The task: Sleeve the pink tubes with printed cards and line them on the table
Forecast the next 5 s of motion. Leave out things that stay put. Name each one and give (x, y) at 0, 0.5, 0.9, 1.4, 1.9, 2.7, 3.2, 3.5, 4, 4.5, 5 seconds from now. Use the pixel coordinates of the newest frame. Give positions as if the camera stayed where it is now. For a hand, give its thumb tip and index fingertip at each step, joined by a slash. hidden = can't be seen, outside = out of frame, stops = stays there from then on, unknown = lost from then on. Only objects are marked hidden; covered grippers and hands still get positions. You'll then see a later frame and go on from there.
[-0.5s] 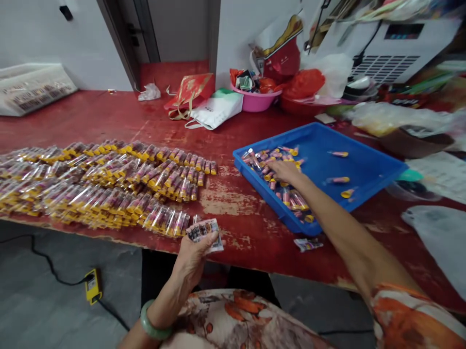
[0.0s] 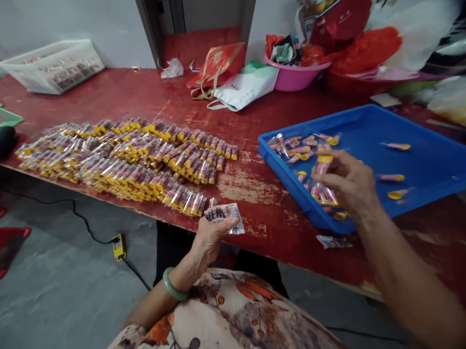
stack of printed card sleeves: (225, 217) (236, 224) (236, 219) (250, 224) (240, 214) (236, 216) (237, 217) (245, 221) (245, 221) (249, 224) (248, 226)
pink tube with yellow cap: (322, 169) (267, 239) (273, 237) (273, 249) (287, 242) (273, 242) (259, 229) (266, 228) (265, 226) (270, 231) (270, 235)
left hand: (240, 219)/(230, 212) (255, 231)/(249, 221) (252, 224)/(242, 213) (268, 232)/(265, 223) (256, 217)/(246, 207) (254, 216)/(248, 214) (259, 222)/(251, 221) (269, 233)/(260, 223) (269, 235)/(261, 227) (271, 239)/(265, 224) (272, 241)/(265, 228)
right hand: (307, 175)/(307, 163) (252, 225)/(253, 231) (279, 229)/(271, 222) (269, 233)/(270, 239) (293, 238)/(288, 232) (273, 254)/(281, 249) (262, 254)/(268, 241) (279, 246)/(280, 235) (276, 243)/(276, 236) (271, 249)/(276, 213) (273, 251)/(277, 217)

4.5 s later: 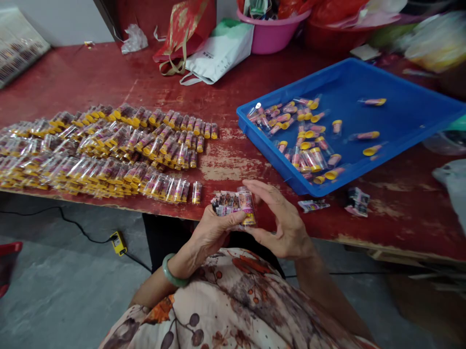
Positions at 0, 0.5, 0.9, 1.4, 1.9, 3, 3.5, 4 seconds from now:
stack of printed card sleeves: (226, 204) (226, 205) (224, 206) (222, 206) (209, 194) (176, 192) (183, 201) (169, 201)
pink tube with yellow cap: (247, 207) (247, 211) (245, 212) (242, 210) (232, 199) (216, 133) stops
left hand: (248, 214)/(243, 201) (248, 216)/(243, 205) (246, 220)/(241, 207) (243, 218)/(239, 202) (226, 195)/(225, 190) (186, 186)/(187, 187) (186, 197)/(194, 191) (177, 196)/(177, 191)
right hand: (250, 224)/(250, 188) (251, 225)/(250, 192) (250, 227)/(248, 193) (246, 226)/(245, 193) (225, 191)/(230, 179) (235, 111)/(238, 112) unknown

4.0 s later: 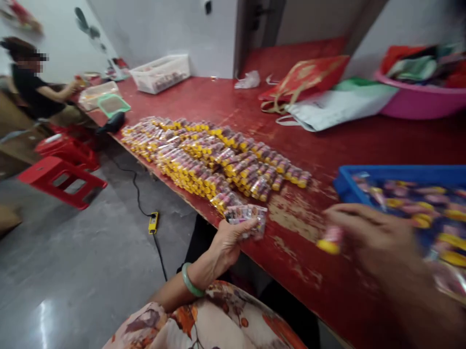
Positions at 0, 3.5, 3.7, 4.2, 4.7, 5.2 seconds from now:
stack of printed card sleeves: (246, 219) (321, 265) (360, 269) (348, 260) (341, 257) (338, 257)
pink tube with yellow cap: (332, 238) outside outside outside outside (448, 346)
left hand: (260, 220)/(255, 215) (361, 282)/(340, 264) (388, 282)/(363, 263) (379, 267)/(363, 262) (369, 264)/(354, 258) (368, 266)/(359, 263)
right hand: (324, 213)/(322, 215) outside outside outside outside outside

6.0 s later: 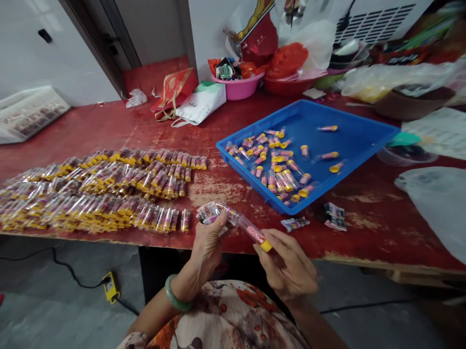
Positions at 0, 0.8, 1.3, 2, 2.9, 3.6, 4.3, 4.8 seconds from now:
stack of printed card sleeves: (211, 215) (209, 224) (208, 227) (201, 226) (170, 232) (196, 227) (192, 229) (188, 228)
pink tube with yellow cap: (252, 232) (229, 229) (229, 229) (219, 228) (202, 163) stops
pink tube with yellow cap: hidden hidden hidden hidden hidden (290, 173) (231, 226) (221, 241)
left hand: (226, 211)/(222, 211) (228, 233)/(226, 227) (229, 234)/(227, 229) (221, 232)/(219, 226) (176, 228)/(183, 224) (205, 222)/(205, 221) (204, 231)/(199, 224) (195, 223)/(197, 224)
right hand: (260, 246)/(266, 236) (243, 241)/(236, 233) (243, 241)/(234, 236) (233, 237)/(229, 231) (191, 167)/(198, 167) (286, 168)/(290, 168) (235, 222)/(236, 213) (229, 247)/(232, 237)

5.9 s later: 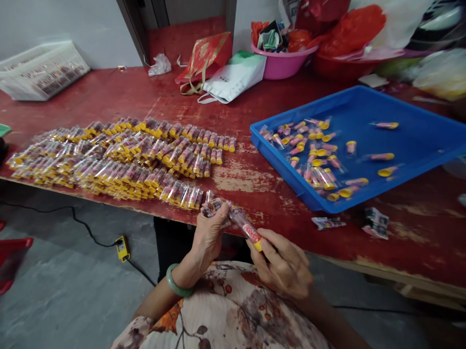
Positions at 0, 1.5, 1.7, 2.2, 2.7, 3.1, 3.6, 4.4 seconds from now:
stack of printed card sleeves: (216, 209) (237, 213) (244, 214) (222, 207) (223, 206) (230, 209) (229, 208) (226, 207)
pink tube with yellow cap: (249, 231) (302, 254) (287, 253) (260, 240) (280, 222) (280, 222) (269, 226) (260, 221)
left hand: (229, 203)/(226, 206) (257, 209)/(244, 207) (264, 215)/(257, 219) (233, 202)/(230, 205) (231, 202)/(227, 203) (241, 204)/(237, 205) (245, 205)/(240, 205) (248, 212)/(241, 214)
right hand: (252, 244)/(255, 242) (302, 234)/(287, 236) (273, 227)/(262, 229) (246, 210)/(247, 224) (286, 223)/(282, 213) (284, 228)/(287, 217) (268, 234)/(276, 225) (265, 241)/(268, 226)

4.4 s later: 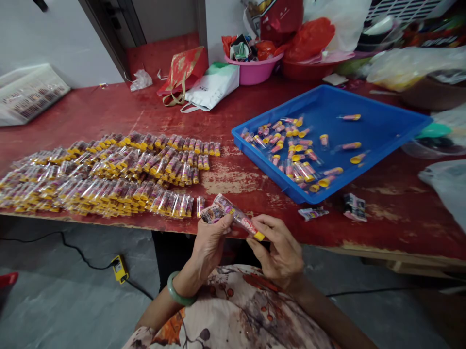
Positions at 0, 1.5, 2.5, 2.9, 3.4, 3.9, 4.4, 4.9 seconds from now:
stack of printed card sleeves: (214, 212) (229, 225) (227, 225) (227, 227) (227, 228) (224, 226) (203, 220) (196, 224)
pink tube with yellow cap: (246, 222) (249, 226) (246, 222) (246, 225) (247, 227) (242, 224) (218, 203) (199, 162)
left hand: (234, 214)/(229, 217) (252, 236)/(251, 236) (249, 233)/(253, 236) (248, 234)/(252, 238) (249, 237)/(251, 240) (245, 233)/(247, 237) (219, 218)/(221, 218) (203, 217)/(207, 217)
right hand: (254, 241)/(253, 226) (261, 241)/(255, 231) (259, 237)/(257, 226) (258, 239)/(255, 229) (257, 244)/(252, 238) (257, 244)/(251, 233) (219, 194)/(225, 186) (202, 149)/(205, 143)

